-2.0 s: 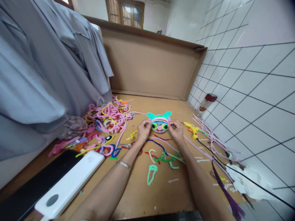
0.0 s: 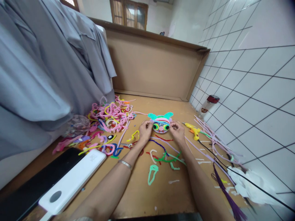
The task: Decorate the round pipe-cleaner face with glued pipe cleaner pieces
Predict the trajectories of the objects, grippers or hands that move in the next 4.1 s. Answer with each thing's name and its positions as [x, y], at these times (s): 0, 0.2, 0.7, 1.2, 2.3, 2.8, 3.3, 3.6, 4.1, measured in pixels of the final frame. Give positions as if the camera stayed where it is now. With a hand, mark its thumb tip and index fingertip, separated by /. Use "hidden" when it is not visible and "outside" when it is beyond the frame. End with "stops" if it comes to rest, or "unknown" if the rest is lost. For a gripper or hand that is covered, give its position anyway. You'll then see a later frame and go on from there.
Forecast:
light blue pipe cleaner piece: [161, 123] [161, 123] [162, 123] [157, 125] [155, 135] [135, 120] [137, 123] [138, 124] [140, 132]
red-handled scissors: [141, 152] [141, 152] [141, 152] [141, 152] [141, 152] [141, 152] [139, 152] [147, 145] [149, 141]
left hand: [152, 122]/[152, 126] [152, 122]/[152, 126] [150, 121]/[151, 123] [155, 130]/[157, 127] [154, 136]/[154, 136] [133, 121]/[133, 124] [136, 123]/[136, 126] [139, 124]/[138, 126] [143, 124]/[140, 126]
right hand: [169, 126]/[169, 127] [169, 126]/[169, 127] [171, 126]/[171, 127] [160, 129]/[158, 131] [158, 137]/[153, 136] [148, 144]/[142, 143] [142, 152]/[140, 148] [152, 146]/[147, 141] [151, 144]/[148, 135]

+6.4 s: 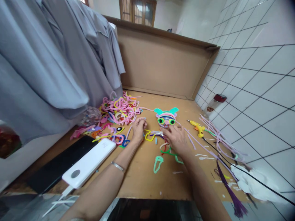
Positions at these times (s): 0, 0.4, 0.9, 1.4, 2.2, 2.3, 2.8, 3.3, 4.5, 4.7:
light blue pipe cleaner piece: [144, 119] [149, 122] hidden hidden [169, 131] [168, 130] [163, 127] [164, 130] [161, 126] [161, 126]
red-handled scissors: [162, 134] [188, 128] [191, 131] [193, 132] stops
left hand: [145, 120]/[145, 121] [151, 123]/[150, 124] [161, 131]/[160, 133] [161, 134]/[163, 137] [170, 124]/[168, 126] [167, 123]/[165, 125] [164, 125]/[162, 127] [164, 126]/[162, 129] [156, 119]/[155, 125] [156, 120]/[155, 124]
right hand: [165, 135]/[161, 130] [186, 129]/[185, 124] [192, 131]/[191, 130] [176, 136]/[170, 134] [174, 128]/[171, 128] [172, 125]/[168, 125] [166, 130]/[162, 131] [165, 131]/[162, 133] [166, 131]/[165, 135] [166, 131]/[164, 135]

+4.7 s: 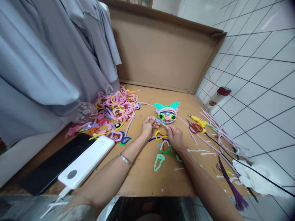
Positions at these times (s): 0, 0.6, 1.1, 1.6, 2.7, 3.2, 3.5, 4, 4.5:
light blue pipe cleaner piece: [161, 122] [161, 123] [167, 124] [169, 125] [169, 126] stops
left hand: [156, 115]/[155, 120] [149, 114]/[150, 117] [165, 125]/[165, 128] [166, 125]/[165, 131] [169, 128]/[168, 131] [170, 129]/[168, 131] [170, 128]/[168, 131] [169, 129]/[167, 131] [170, 130]/[169, 133]
right hand: [167, 127]/[165, 131] [167, 128]/[166, 131] [168, 126]/[168, 126] [170, 124]/[171, 125] [171, 125]/[171, 127] [170, 125]/[170, 128] [171, 124]/[170, 128] [179, 122]/[178, 125] [196, 119]/[203, 125]

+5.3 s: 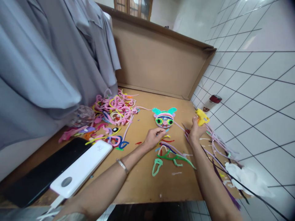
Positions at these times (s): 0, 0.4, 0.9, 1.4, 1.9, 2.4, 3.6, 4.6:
yellow hot glue gun: [189, 125] [186, 125] [182, 125] [182, 125] [182, 125] [182, 125] [179, 125] [180, 125]
left hand: [167, 133]/[167, 134] [164, 128]/[163, 129] stops

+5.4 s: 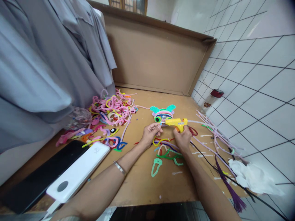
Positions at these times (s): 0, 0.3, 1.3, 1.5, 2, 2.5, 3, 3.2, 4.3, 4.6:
light blue pipe cleaner piece: [161, 124] [161, 124] [161, 124] [161, 124] [161, 124] [161, 124] [161, 124] [161, 124] [151, 122] [151, 122]
yellow hot glue gun: [177, 123] [179, 122] [179, 123] [178, 123] [178, 123] [177, 123] [178, 123] [181, 122] [170, 126] [170, 126]
left hand: [162, 126]/[161, 127] [162, 126]/[161, 127] [162, 126]/[161, 127] [162, 126]/[161, 127] [162, 126]/[161, 127] [162, 126]/[161, 128] [162, 127]/[161, 127] [162, 126]/[161, 128] [150, 116]/[147, 121] [151, 117]/[148, 122]
right hand: [176, 128]/[178, 127] [177, 127]/[179, 126] [177, 127]/[179, 127] [177, 128]/[179, 127] [177, 128]/[179, 126] [176, 128]/[178, 128] [176, 128]/[178, 128] [178, 127]/[180, 128] [170, 131]/[173, 132] [170, 131]/[173, 132]

